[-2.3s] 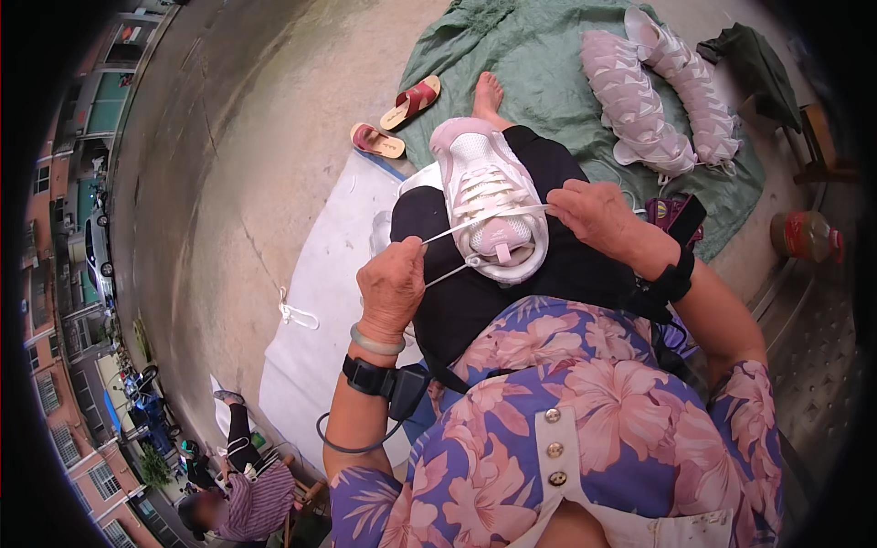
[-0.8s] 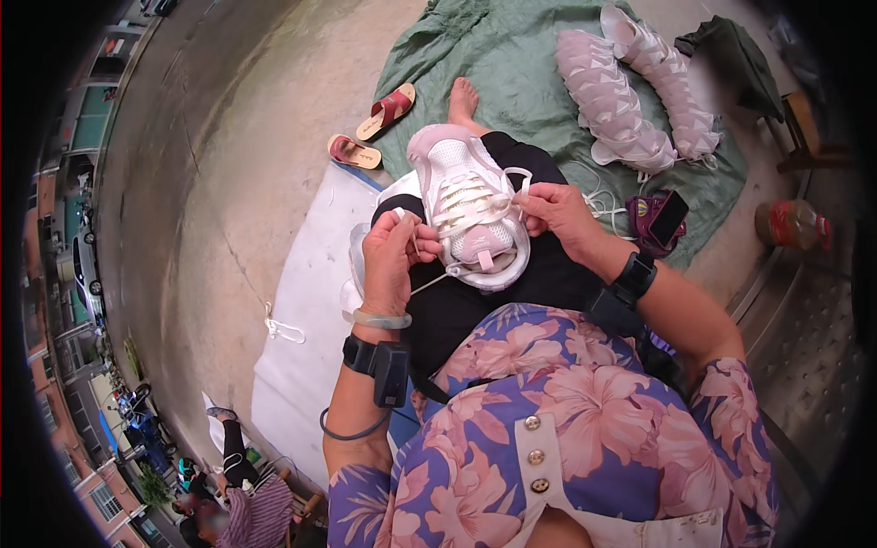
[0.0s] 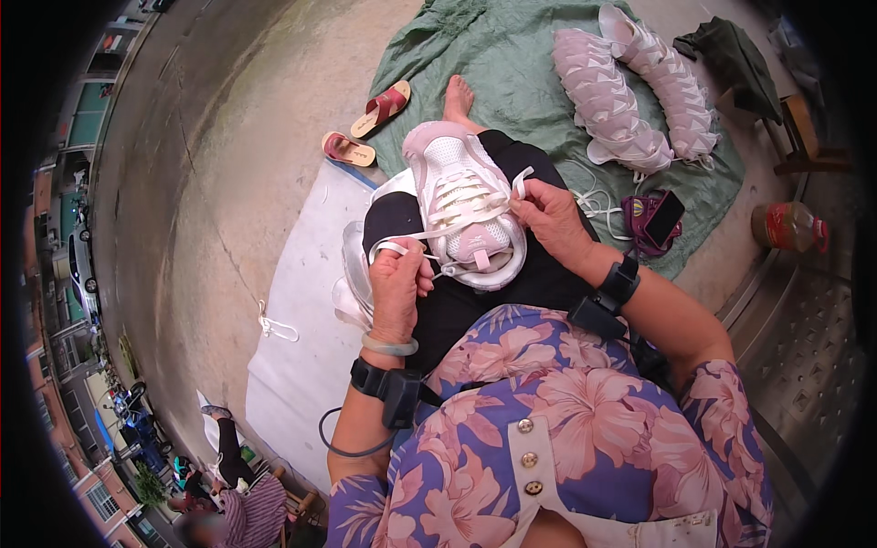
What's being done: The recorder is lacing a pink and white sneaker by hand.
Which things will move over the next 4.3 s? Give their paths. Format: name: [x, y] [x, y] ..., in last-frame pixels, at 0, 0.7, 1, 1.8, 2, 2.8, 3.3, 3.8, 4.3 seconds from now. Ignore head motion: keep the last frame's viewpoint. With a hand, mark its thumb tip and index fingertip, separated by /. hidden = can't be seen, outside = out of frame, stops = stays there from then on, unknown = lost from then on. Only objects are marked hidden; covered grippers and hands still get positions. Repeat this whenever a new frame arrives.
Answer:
white shoelace: [470, 211] [464, 211] [463, 212] [459, 198] [461, 201] [468, 215] [461, 213] [460, 208] [451, 234]
left hand: [415, 242]/[420, 247] [425, 236]/[427, 235] [424, 229]/[422, 223] [429, 223]/[422, 207] [435, 222]/[429, 208] [419, 248]/[417, 236] [482, 235]/[484, 229] [485, 230]/[494, 224] [454, 263]/[451, 267]
right hand: [511, 203]/[515, 207] [499, 214]/[513, 211] [489, 239]/[503, 235] [460, 239]/[456, 239] [457, 238]/[453, 238] [577, 245]/[580, 249] [504, 210]/[509, 216] [488, 212]/[499, 222] [513, 198]/[522, 185]

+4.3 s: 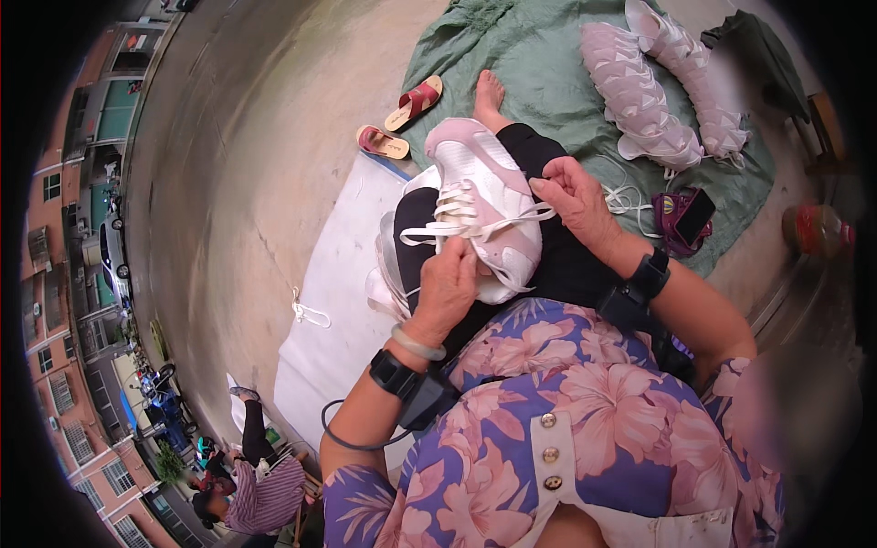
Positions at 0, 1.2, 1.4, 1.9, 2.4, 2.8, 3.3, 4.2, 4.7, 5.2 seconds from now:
white shoelace: [473, 226] [480, 206] [475, 202] [475, 198] [472, 197] [471, 194] [473, 198] [466, 204] [455, 208] [455, 208]
pink and white sneaker upper: [386, 249] [386, 249] [386, 249] [386, 249] [386, 249] [386, 249] [386, 249] [398, 257] [403, 260] [384, 265]
left hand: [475, 255]/[473, 259] [435, 253]/[433, 251] [419, 208]/[424, 199] [448, 216]/[451, 212] [448, 216]/[449, 217] [420, 186]/[418, 192] [443, 223]/[443, 215] [404, 218]/[404, 220] [397, 277]/[390, 280] [374, 291]/[377, 298]
right hand: [532, 191]/[543, 178] [533, 229]/[541, 174] [532, 181]/[529, 161] [518, 186]/[520, 184] [514, 193]/[521, 187] [521, 152]/[526, 145] [522, 201]/[522, 195] [520, 204]/[525, 203] [541, 197]/[541, 195] [537, 213]/[542, 194]

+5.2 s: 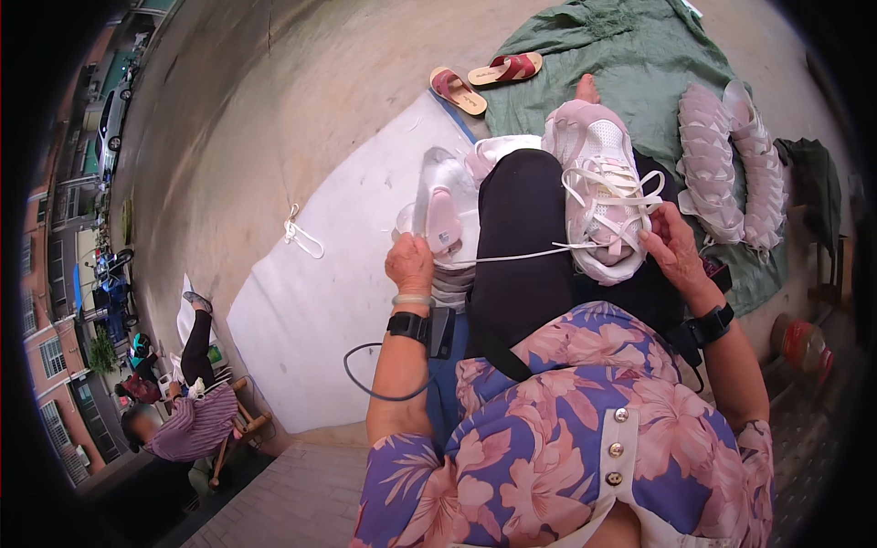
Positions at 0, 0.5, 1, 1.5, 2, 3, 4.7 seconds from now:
pink and white sneaker upper: [602, 192] [602, 197] [586, 190] [582, 191] hidden hidden hidden
pink and white sneaker upper: [441, 212] [544, 201] [488, 186] [502, 199] [602, 210] [601, 198] [599, 202]
left hand: [418, 235]/[416, 244] [452, 229]/[442, 259] [420, 220]/[417, 234] [448, 274]/[461, 252] [598, 299]/[597, 274] [565, 213]/[556, 202] [562, 244]/[549, 212]
right hand: [642, 234]/[648, 219] [630, 220]/[635, 208] [621, 215]/[625, 204] [619, 216]/[625, 204] [628, 212]/[626, 199] [626, 220]/[628, 204] [660, 239]/[661, 232]

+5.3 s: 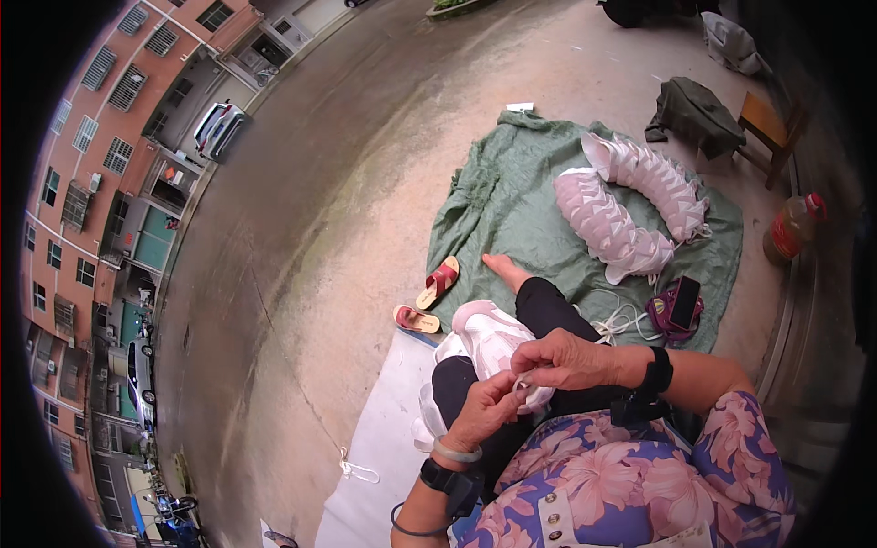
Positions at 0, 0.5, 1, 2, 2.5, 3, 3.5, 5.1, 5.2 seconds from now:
pink and white sneaker upper: [496, 345] [496, 345] [496, 345] [496, 349] [497, 352] [501, 352] [501, 352] [515, 352] [514, 354]
white shoelace: [523, 382] [540, 303] [515, 361] [504, 365] [507, 364] [501, 342] [498, 342] [512, 341] [512, 343]
left hand: [526, 393]/[532, 384] [423, 373]/[428, 376] [510, 369]/[513, 368] [503, 366]/[491, 365] [502, 364]/[493, 364] [495, 349]/[487, 349] [495, 351]/[486, 350] [502, 350]/[497, 350] [504, 349]/[499, 348]
right hand: [530, 381]/[523, 375] [653, 240]/[645, 222] [512, 371]/[498, 351] [516, 363]/[513, 362] [518, 364]/[515, 362] [515, 337]/[515, 337] [510, 338]/[512, 336] [515, 345]/[517, 342] [518, 345]/[520, 341]

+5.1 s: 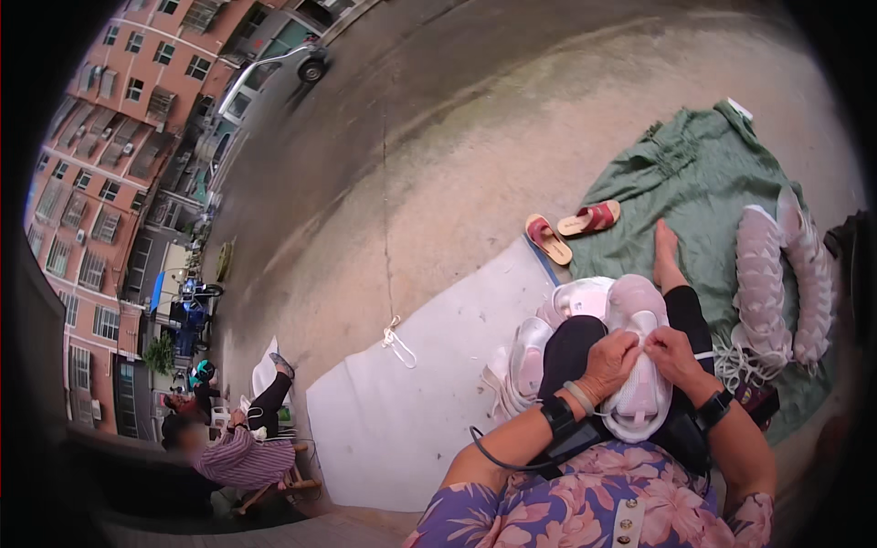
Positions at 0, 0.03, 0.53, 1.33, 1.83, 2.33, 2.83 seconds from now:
white shoelace: [643, 344] [640, 345] [631, 332] [623, 342] [623, 334] [623, 354] [697, 361]
left hand: [630, 348]/[626, 344] [633, 349]/[629, 344] [630, 338]/[624, 335] [557, 349]/[559, 328] [516, 310]/[519, 311] [322, 284]/[321, 283] [253, 252]/[258, 253]
right hand: [641, 348]/[644, 346] [643, 349]/[646, 347] [636, 340]/[640, 338] [682, 347]/[682, 336] [705, 367]/[706, 363] [773, 389]/[775, 384] unknown

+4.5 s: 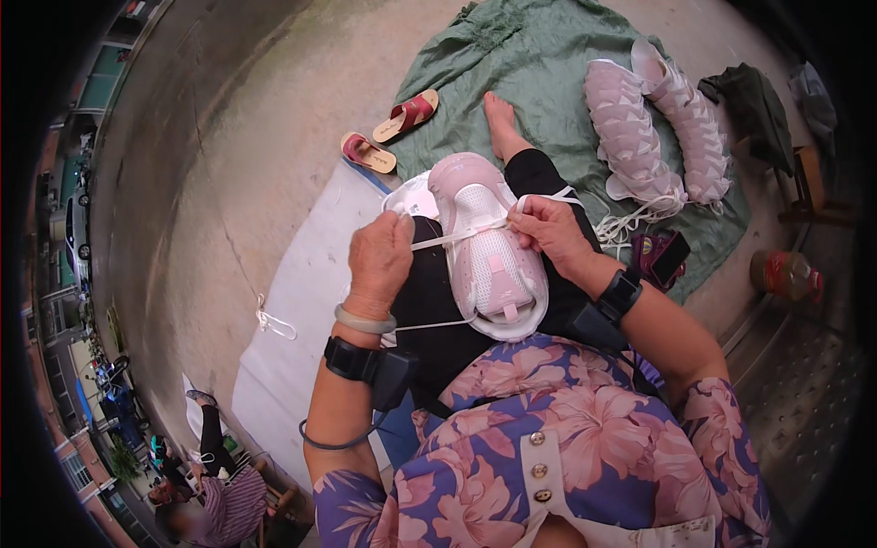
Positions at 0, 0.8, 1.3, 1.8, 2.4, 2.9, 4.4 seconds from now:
pink and white sneaker upper: [489, 247] [503, 240] [501, 237] [478, 244] [472, 240] [501, 230] [465, 260]
left hand: [399, 219]/[396, 236] [433, 269]/[439, 267] [448, 250]/[453, 255] [454, 226]/[456, 235] [455, 221]/[451, 228] [463, 232]/[452, 233] [467, 244]/[472, 230]
right hand: [509, 213]/[514, 225] [501, 229]/[506, 225] [496, 227]/[508, 227] [495, 269]/[493, 241] [489, 271]/[482, 230] [491, 261]/[480, 237] [480, 247]/[484, 245]

